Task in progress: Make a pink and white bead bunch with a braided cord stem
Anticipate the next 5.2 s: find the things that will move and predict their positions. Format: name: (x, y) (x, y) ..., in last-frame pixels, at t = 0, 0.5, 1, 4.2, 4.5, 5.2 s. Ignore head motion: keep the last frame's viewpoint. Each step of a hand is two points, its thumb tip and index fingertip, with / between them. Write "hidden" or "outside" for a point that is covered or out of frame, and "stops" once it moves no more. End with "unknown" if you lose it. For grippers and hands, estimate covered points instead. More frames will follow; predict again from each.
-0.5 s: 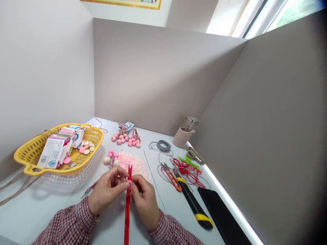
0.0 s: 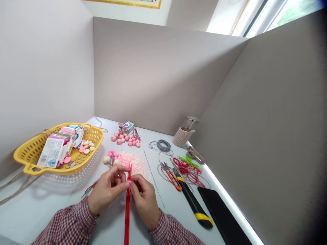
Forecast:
long red and gold ribbon strip: (128, 205) (127, 204) (128, 205) (126, 207) (127, 206) (175, 188)
right hand: (130, 182)/(128, 187) (130, 181)/(128, 186) (130, 181)/(128, 186) (126, 177)/(128, 179) (128, 175)/(130, 177) (174, 158)/(175, 162)

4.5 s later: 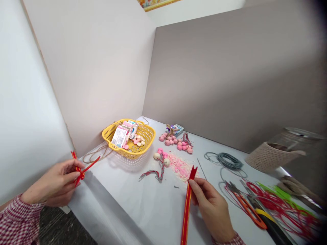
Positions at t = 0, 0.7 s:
long red and gold ribbon strip: (187, 210) (261, 224)
right hand: (189, 180)/(189, 183) (261, 184)/(263, 190)

